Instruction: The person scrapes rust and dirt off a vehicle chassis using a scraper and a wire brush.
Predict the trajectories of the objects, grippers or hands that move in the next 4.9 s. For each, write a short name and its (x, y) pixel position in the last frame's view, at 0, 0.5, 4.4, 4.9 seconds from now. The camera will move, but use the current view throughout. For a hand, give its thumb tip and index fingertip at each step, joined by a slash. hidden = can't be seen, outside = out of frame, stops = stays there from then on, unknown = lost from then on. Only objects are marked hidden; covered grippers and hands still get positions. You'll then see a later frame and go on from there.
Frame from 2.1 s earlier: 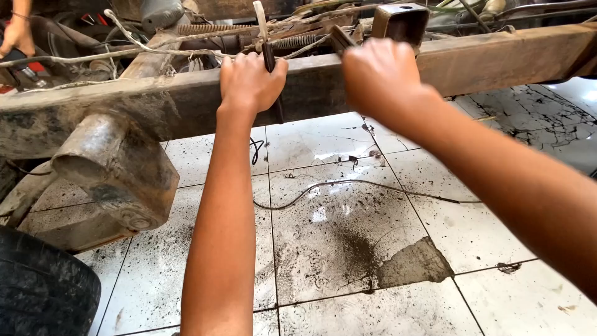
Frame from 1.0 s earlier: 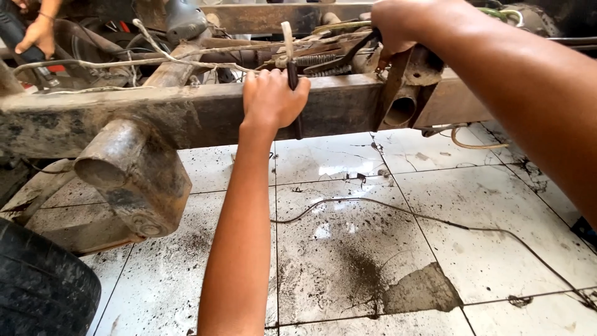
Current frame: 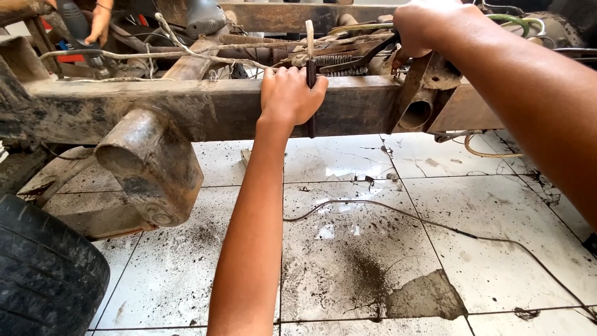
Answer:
metal scraper with dark handle: (311, 73) (310, 73) (312, 89) (314, 85)
black wire brush: (378, 49) (397, 80) hidden (461, 57)
left hand: (322, 76)/(303, 92) (321, 76)/(303, 95) (324, 92)/(309, 98) (320, 85)/(312, 83)
right hand: (410, 53)/(416, 46) (409, 84)/(424, 80) unknown

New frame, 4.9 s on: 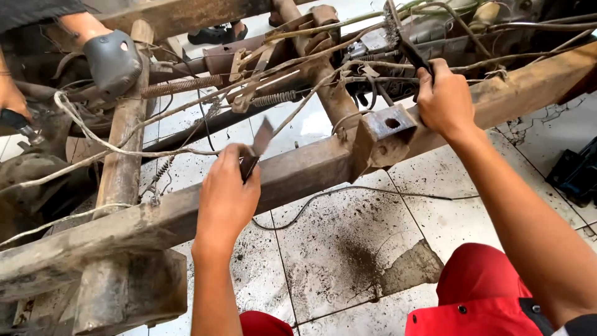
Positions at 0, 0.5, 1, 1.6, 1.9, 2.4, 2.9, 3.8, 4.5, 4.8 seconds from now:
metal scraper with dark handle: (249, 164) (284, 169) (298, 164) (297, 161) (306, 165) (305, 162) (290, 170) (211, 163) (189, 160) (192, 161)
black wire brush: (410, 51) (407, 65) (404, 68) (404, 68) (403, 68) (401, 67) (400, 69) (420, 81) (380, 131) (365, 130)
left hand: (256, 165)/(247, 158) (291, 181)/(277, 165) (299, 172)/(285, 169) (298, 156)/(284, 158) (308, 171)/(296, 162) (308, 166)/(303, 159) (297, 176)/(288, 169) (214, 169)/(202, 167) (187, 163)/(181, 181) (193, 163)/(180, 184)
right hand: (421, 71)/(427, 72) (419, 80)/(423, 81) (416, 82)/(420, 82) (415, 82)/(419, 83) (414, 82)/(418, 81) (412, 82)/(417, 81) (412, 83)/(419, 84) (449, 67)/(432, 65) (414, 106)/(393, 112) (397, 110)/(377, 114)

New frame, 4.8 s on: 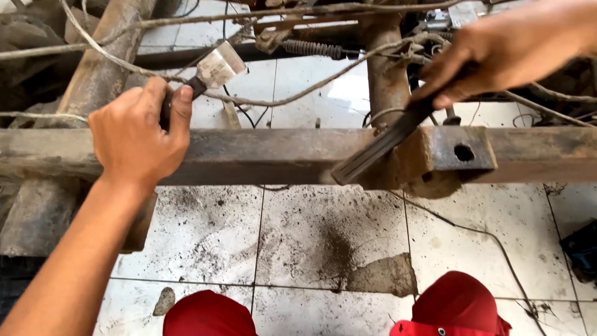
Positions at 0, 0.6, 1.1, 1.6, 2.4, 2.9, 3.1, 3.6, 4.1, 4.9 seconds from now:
metal scraper with dark handle: (191, 89) (196, 93) (193, 100) (195, 95) (200, 108) (215, 110) (221, 108) (216, 126) (394, 276) (478, 258)
black wire brush: (409, 121) (425, 109) (406, 117) (484, 92) (547, 155) (551, 265) (508, 271) (465, 295) (361, 330) (361, 330)
left hand: (191, 92)/(168, 112) (193, 88)/(171, 106) (189, 94)/(166, 111) (192, 96)/(171, 114) (193, 104)/(172, 119) (208, 107)/(186, 113) (217, 111)/(188, 114) (227, 146)/(180, 125) (387, 254)/(392, 219) (287, 90)/(259, 87)
right hand: (461, 112)/(431, 108) (477, 95)/(452, 92) (448, 101)/(424, 99) (526, 83)/(504, 81) (507, 158)/(487, 141) (560, 299)/(571, 257) (520, 303)/(531, 260) (472, 315)/(471, 298) outside/(423, 272) (457, 290)/(485, 260)

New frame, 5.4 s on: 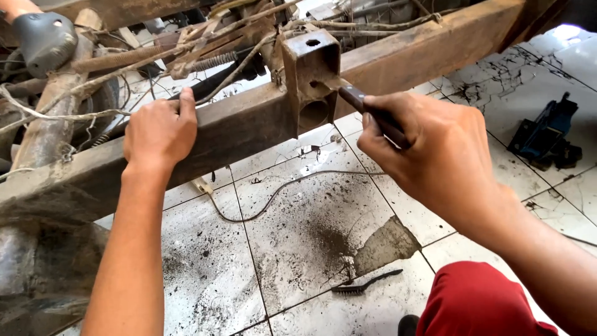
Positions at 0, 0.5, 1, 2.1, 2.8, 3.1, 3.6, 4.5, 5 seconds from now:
metal scraper with dark handle: (362, 103) (343, 130) (336, 111) (345, 136) (337, 109) (334, 112) (327, 114) (343, 106) (352, 125)
right hand: (372, 127)/(375, 105) (341, 162)/(343, 129) (330, 128)/(331, 105) (346, 161)/(341, 133) (335, 133)/(331, 107) (330, 141)/(331, 112) (327, 137)/(324, 113) (337, 123)/(335, 99) (357, 160)/(351, 127)

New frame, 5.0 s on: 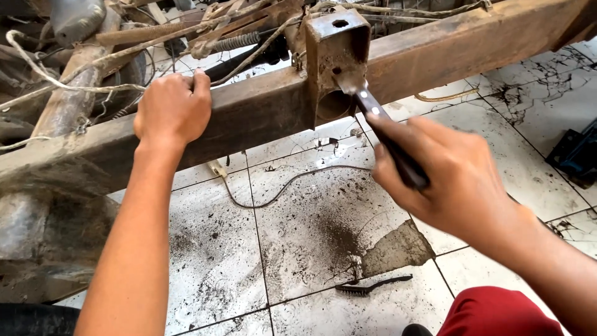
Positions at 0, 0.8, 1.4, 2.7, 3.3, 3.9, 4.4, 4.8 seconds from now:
metal scraper with dark handle: (376, 115) (360, 95) (364, 32) (386, 13) (371, 13) (374, 54) outside (349, 70)
left hand: (199, 74)/(194, 95) (196, 72)/(195, 102) (196, 71)/(197, 108) (192, 74)/(187, 99) (192, 69)/(191, 96) (191, 69)/(192, 110) (195, 66)/(196, 99) (197, 67)/(196, 100)
right hand: (378, 153)/(375, 117) (366, 122)/(361, 86) (376, 42)/(381, 27) (358, 39)/(387, 45) (343, 35)/(373, 40) (351, 60)/(350, 40) (366, 26)/(370, 15) (337, 75)/(355, 67)

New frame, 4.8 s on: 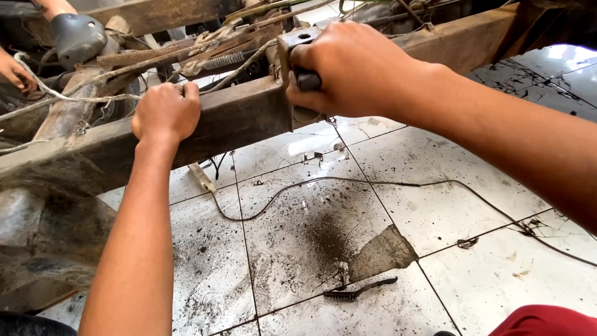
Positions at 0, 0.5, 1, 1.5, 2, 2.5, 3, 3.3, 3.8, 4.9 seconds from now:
metal scraper with dark handle: (306, 77) (328, 36) (334, 67) (339, 95) (311, 85) (313, 82) (330, 86) (339, 90) (351, 75) (330, 120)
left hand: (186, 84)/(184, 113) (185, 84)/(182, 115) (181, 86)/(176, 109) (175, 87)/(169, 106) (172, 85)/(169, 106) (169, 85)/(166, 105) (169, 84)/(167, 103) (169, 84)/(166, 102) (178, 88)/(179, 119) (175, 81)/(174, 106)
right hand: (296, 81)/(312, 76) (307, 59)/(324, 43) (323, 10)/(338, 22) (340, 124)/(336, 96) (299, 121)/(310, 74) (316, 119)/(314, 79) (326, 115)/(325, 70) (338, 116)/(331, 80) (344, 86)/(342, 65) (322, 135)/(333, 123)

